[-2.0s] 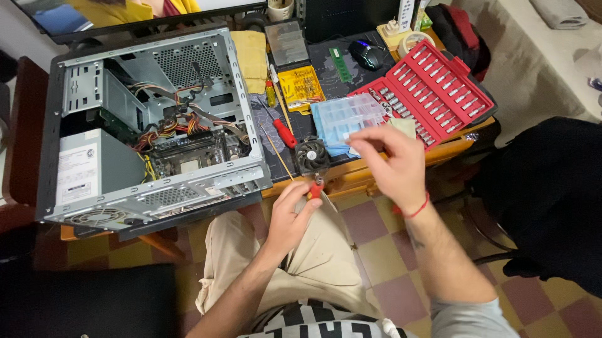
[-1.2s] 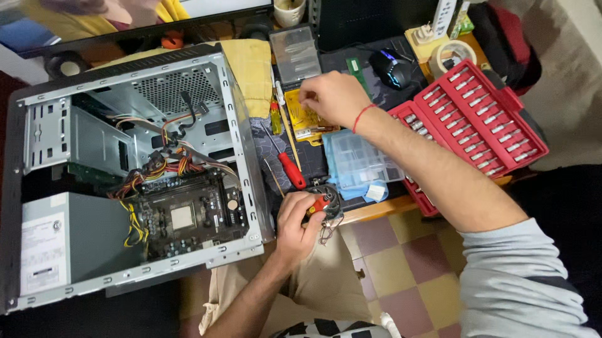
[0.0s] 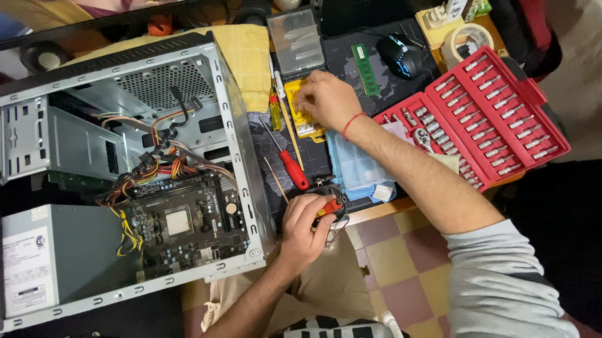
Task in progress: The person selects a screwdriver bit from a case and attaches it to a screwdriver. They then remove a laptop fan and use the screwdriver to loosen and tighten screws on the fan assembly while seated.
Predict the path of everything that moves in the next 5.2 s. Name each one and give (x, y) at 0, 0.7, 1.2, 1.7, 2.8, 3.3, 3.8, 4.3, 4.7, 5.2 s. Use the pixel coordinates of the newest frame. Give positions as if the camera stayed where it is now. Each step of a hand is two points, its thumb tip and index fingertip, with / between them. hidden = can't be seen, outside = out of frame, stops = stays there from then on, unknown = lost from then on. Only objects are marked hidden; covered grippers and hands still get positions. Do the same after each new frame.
right hand: (301, 107)/(303, 106) (301, 115)/(301, 112) (300, 111)/(302, 113) (320, 158)/(315, 161) (302, 115)/(305, 112) (301, 116)/(302, 115) (294, 108)/(293, 106) (295, 112)/(287, 102) (292, 114)/(283, 97) (301, 103)/(299, 97)

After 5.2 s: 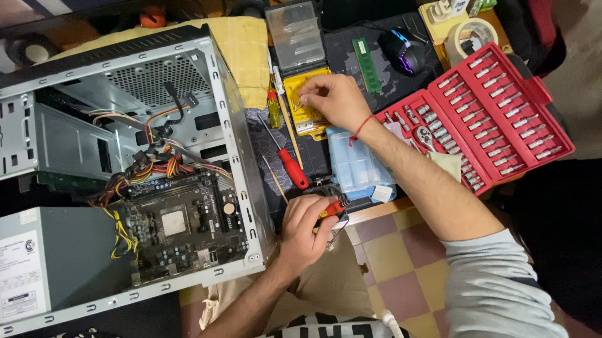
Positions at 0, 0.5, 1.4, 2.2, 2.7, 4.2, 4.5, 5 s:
right hand: (300, 101)/(299, 94) (324, 77)/(325, 78) (319, 82)/(320, 81) (312, 84)/(312, 75) (303, 98)/(294, 94) (293, 87)/(290, 96) (292, 87)/(289, 97) (302, 88)/(295, 91)

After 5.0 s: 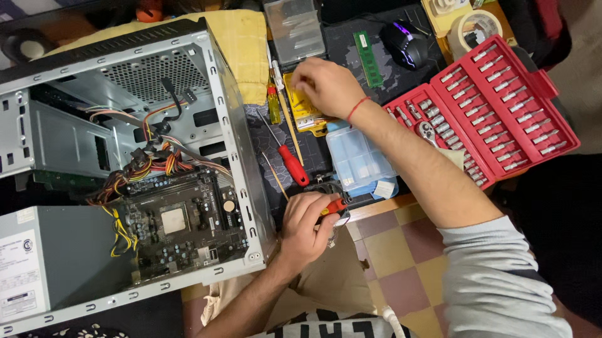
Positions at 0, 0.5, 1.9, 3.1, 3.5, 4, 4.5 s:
right hand: (302, 83)/(295, 86) (301, 89)/(294, 93) (303, 102)/(306, 104) (300, 86)/(296, 87) (302, 98)/(301, 96) (302, 108)/(302, 106) (306, 117)/(310, 114)

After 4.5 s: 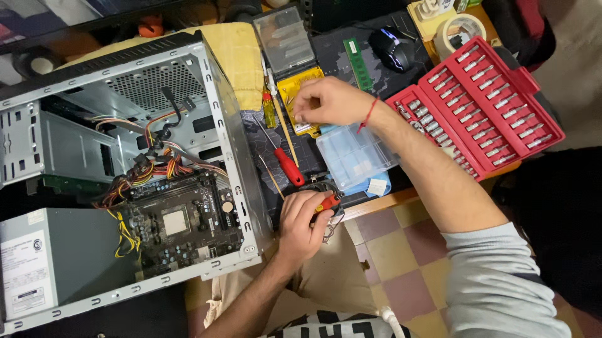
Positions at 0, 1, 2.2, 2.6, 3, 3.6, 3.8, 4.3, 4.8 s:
red and yellow bit screwdriver: (326, 203) (308, 292) outside outside outside (303, 332) (322, 306) (377, 255) (392, 245)
small screwdriver bit: (295, 120) (324, 255) outside outside outside (281, 323) (288, 295) (351, 237) (362, 228)
left hand: (331, 212)/(329, 192) (311, 300)/(311, 280) outside outside outside outside/(298, 326) (318, 321)/(318, 309) (316, 257)/(321, 225) (327, 219)/(301, 177)
right hand: (299, 120)/(302, 117) (322, 256)/(313, 252) outside outside outside outside/(310, 316) (320, 314)/(330, 286) (378, 265)/(378, 241) (395, 257)/(392, 232)

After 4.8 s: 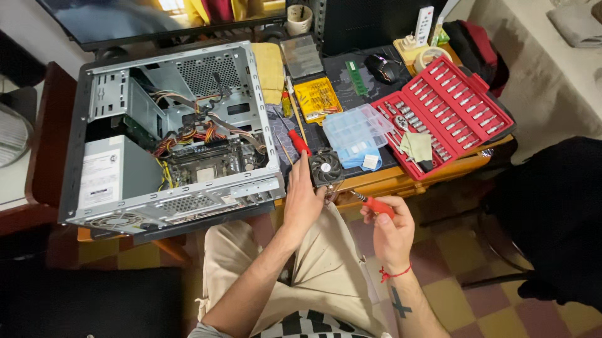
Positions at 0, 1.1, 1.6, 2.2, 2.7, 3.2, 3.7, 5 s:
red and yellow bit screwdriver: (378, 207) (383, 202) (388, 204) (378, 232) (362, 237) (349, 236) (346, 234) (341, 244)
black cooling fan with heatsink: (325, 168) (334, 171) (341, 192) (329, 231) (304, 251) (295, 245) (287, 259) (271, 256)
small screwdriver bit: (353, 192) (353, 194) (356, 195) (341, 225) (323, 231) (309, 230) (304, 228) (296, 224)
left hand: (324, 191)/(304, 151) (329, 194)/(315, 161) (341, 214)/(321, 177) (335, 251)/(310, 198) (280, 236)/(279, 190) (275, 228)/(288, 198) (290, 253)/(293, 206) (287, 241)/(275, 205)
right hand: (381, 213)/(378, 198) (386, 209)/(382, 196) (392, 210)/(388, 196) (379, 241)/(380, 225) (364, 246)/(365, 227) (354, 244)/(352, 224) (350, 243)/(349, 223) (333, 249)/(343, 239)

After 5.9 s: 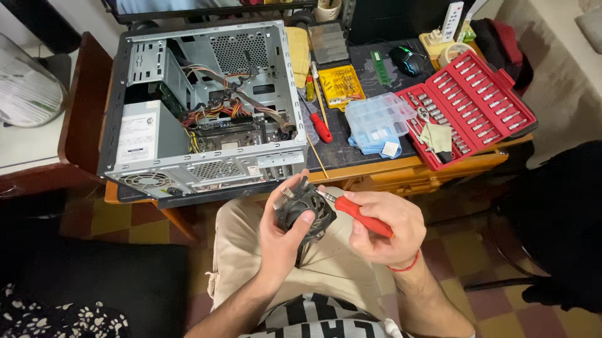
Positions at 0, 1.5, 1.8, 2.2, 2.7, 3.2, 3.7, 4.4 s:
red and yellow bit screwdriver: (361, 216) (356, 222) (357, 224) (357, 216) (364, 204) (374, 193) (366, 194) (383, 195)
black cooling fan with heatsink: (305, 211) (303, 210) (306, 210) (306, 210) (311, 210) (320, 207) (328, 207) (345, 191)
small screwdriver bit: (320, 192) (319, 193) (322, 197) (321, 193) (325, 190) (357, 176) (365, 177) (393, 176)
left hand: (306, 211)/(292, 177) (311, 215)/(296, 181) (317, 217)/(299, 181) (316, 213)/(299, 179) (314, 208)/(305, 178) (326, 205)/(320, 178) (333, 205)/(321, 172) (343, 187)/(324, 156)
right hand: (351, 217)/(360, 212) (354, 233)/(349, 208) (345, 246)/(358, 223) (351, 227)/(364, 221) (360, 211)/(380, 198) (371, 199)/(387, 196) (376, 194)/(355, 199) (366, 196)/(376, 200)

